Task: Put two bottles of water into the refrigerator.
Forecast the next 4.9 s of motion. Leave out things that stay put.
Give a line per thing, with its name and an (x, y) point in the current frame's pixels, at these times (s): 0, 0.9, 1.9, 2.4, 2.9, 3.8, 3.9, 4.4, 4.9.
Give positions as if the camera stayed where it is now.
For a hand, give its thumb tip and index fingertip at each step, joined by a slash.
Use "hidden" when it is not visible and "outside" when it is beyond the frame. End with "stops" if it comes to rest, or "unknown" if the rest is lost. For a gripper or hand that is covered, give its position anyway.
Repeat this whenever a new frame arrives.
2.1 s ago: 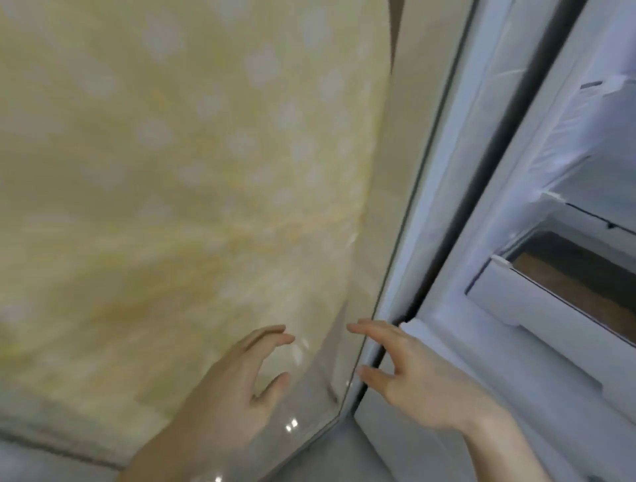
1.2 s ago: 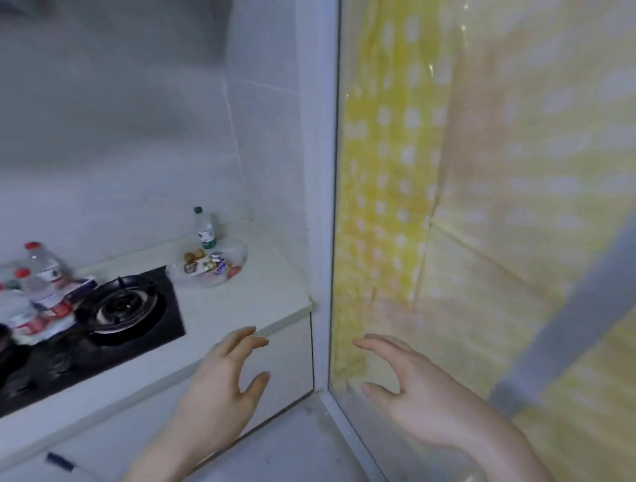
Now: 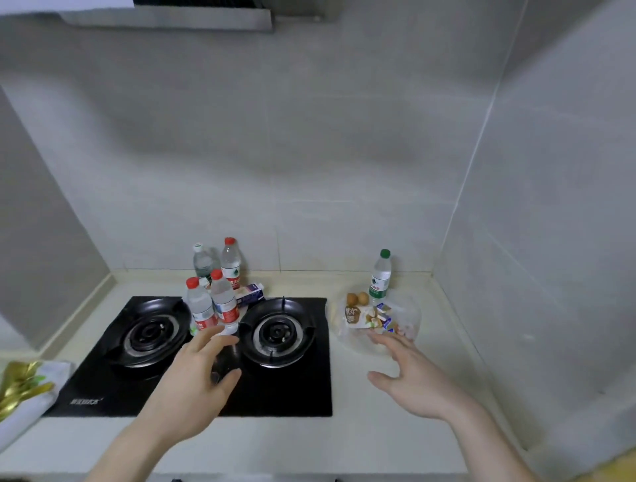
green-capped water bottle: (381, 275) (379, 277) (329, 297) (297, 322) (286, 337) outside outside hidden hidden
red-capped water bottle: (201, 305) (201, 305) (202, 306) (204, 309) (181, 300) (354, 392) (394, 431) outside hidden
left hand: (239, 373)/(240, 340) (244, 324)/(238, 299) (204, 289)/(188, 271) (197, 285)/(191, 284) (171, 271)/(168, 268) (358, 374)/(364, 360) (403, 421)/(409, 408) outside unknown
right hand: (370, 372)/(369, 333) (375, 263)/(385, 242) (331, 270)/(328, 262) (297, 301)/(290, 293) (285, 314)/(279, 303) outside/(437, 466) outside unknown

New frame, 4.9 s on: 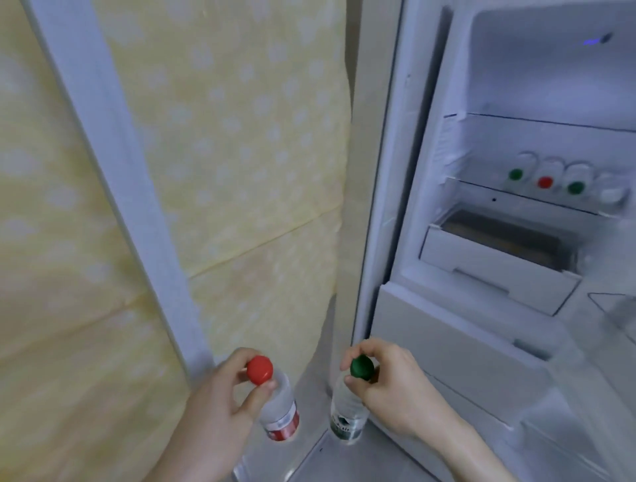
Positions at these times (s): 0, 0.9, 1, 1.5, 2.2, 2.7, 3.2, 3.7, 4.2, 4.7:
green-capped water bottle: (350, 405) (476, 267) (485, 251) (520, 199) (516, 158) (505, 147) (498, 153) stops
red-capped water bottle: (276, 403) (425, 233) (439, 216) (479, 155) (478, 147) (471, 152) stops
left hand: (272, 386)/(271, 368) (416, 220)/(412, 213) (431, 202)/(424, 195) (472, 150)/(469, 143) (478, 148)/(474, 140) (472, 164)/(468, 155) (462, 169)/(466, 157) (461, 171)/(466, 158) (467, 172)/(464, 153) (468, 173)/(467, 151)
right hand: (350, 375)/(346, 373) (496, 245)/(497, 239) (508, 230)/(510, 223) (543, 179)/(547, 170) (547, 136)/(549, 130) (523, 145)/(524, 140) (497, 171)/(499, 170) (484, 178)/(484, 172) (486, 172)/(496, 157) (492, 170)/(502, 155)

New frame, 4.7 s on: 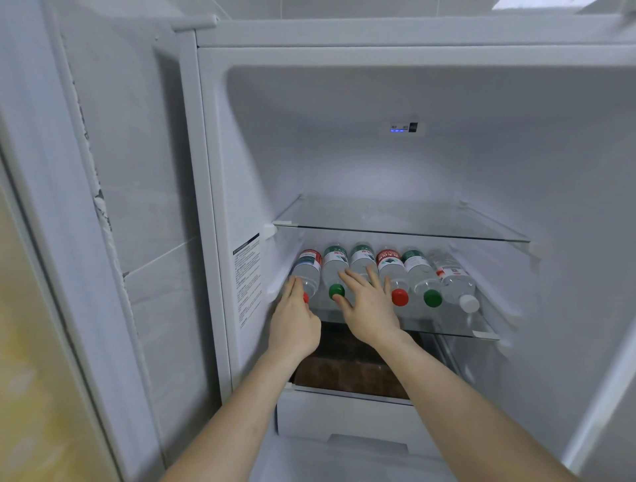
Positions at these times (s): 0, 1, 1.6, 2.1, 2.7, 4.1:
left hand: (308, 307)/(296, 271) (316, 317)/(309, 272) (301, 343)/(308, 296) outside unknown
right hand: (336, 292)/(341, 266) (349, 306)/(349, 273) (348, 359)/(349, 316) outside unknown

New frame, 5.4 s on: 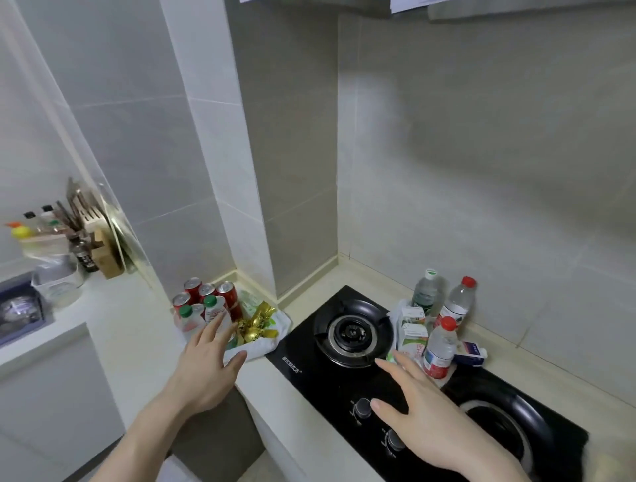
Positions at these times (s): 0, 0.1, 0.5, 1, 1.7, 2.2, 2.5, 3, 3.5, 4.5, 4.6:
green-capped water bottle: (190, 322) (190, 322) (190, 322) (193, 325) (186, 302) (269, 301) (348, 352) outside hidden hidden hidden
green-capped water bottle: (217, 315) (217, 315) (217, 315) (215, 321) (231, 302) (307, 328) (395, 403) hidden hidden hidden hidden
left hand: (245, 346)/(236, 318) (227, 334)/(220, 309) (185, 320)/(179, 298) (183, 316)/(187, 300) (186, 289)/(185, 278) (269, 289)/(274, 276) (350, 340)/(361, 327) outside unknown
right hand: (372, 396)/(374, 352) (343, 377)/(346, 337) (236, 319)/(242, 294) (211, 315)/(206, 290) (228, 285)/(229, 276) (307, 314)/(312, 296) (397, 399)/(408, 376) unknown

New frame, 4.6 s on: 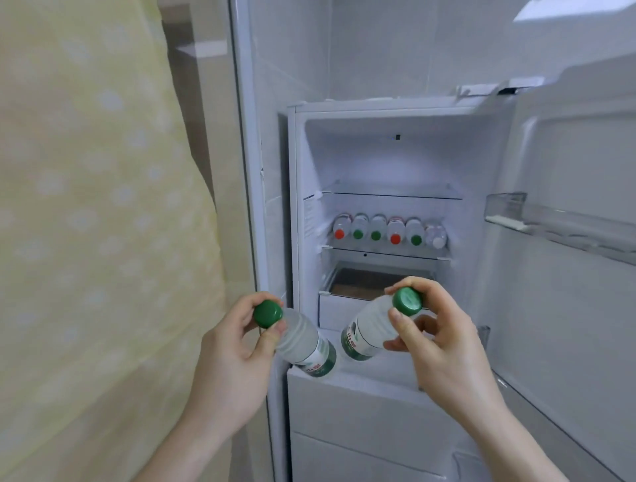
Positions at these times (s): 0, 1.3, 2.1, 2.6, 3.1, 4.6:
green-capped water bottle: (299, 341) (363, 167) (393, 170) (406, 175) (414, 173) (408, 170)
green-capped water bottle: (375, 326) (408, 170) (437, 176) (437, 176) (436, 175) (428, 172)
left hand: (278, 322)/(281, 305) (356, 165)/(352, 156) (396, 178)/(388, 168) (406, 189)/(402, 176) (422, 177)/(418, 172) (402, 183)/(414, 175)
right hand: (394, 313)/(393, 294) (412, 175)/(414, 163) (438, 188)/(445, 176) (440, 189)/(448, 175) (438, 189)/(448, 173) (414, 208)/(429, 184)

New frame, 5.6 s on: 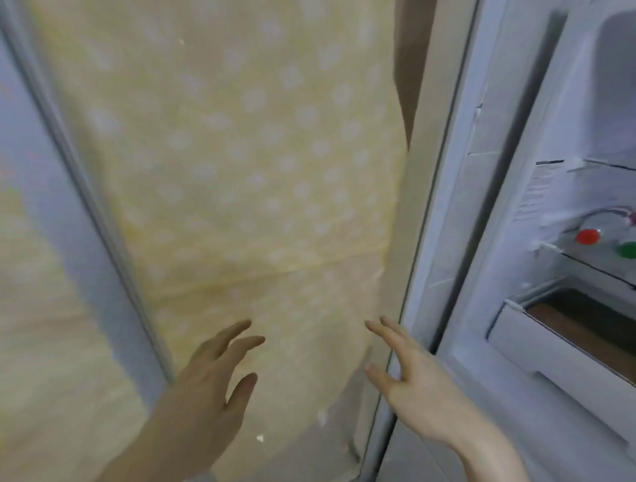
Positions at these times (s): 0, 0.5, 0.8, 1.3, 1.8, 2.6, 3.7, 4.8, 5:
left hand: (254, 370)/(269, 337) outside unknown
right hand: (364, 356)/(364, 313) outside outside unknown

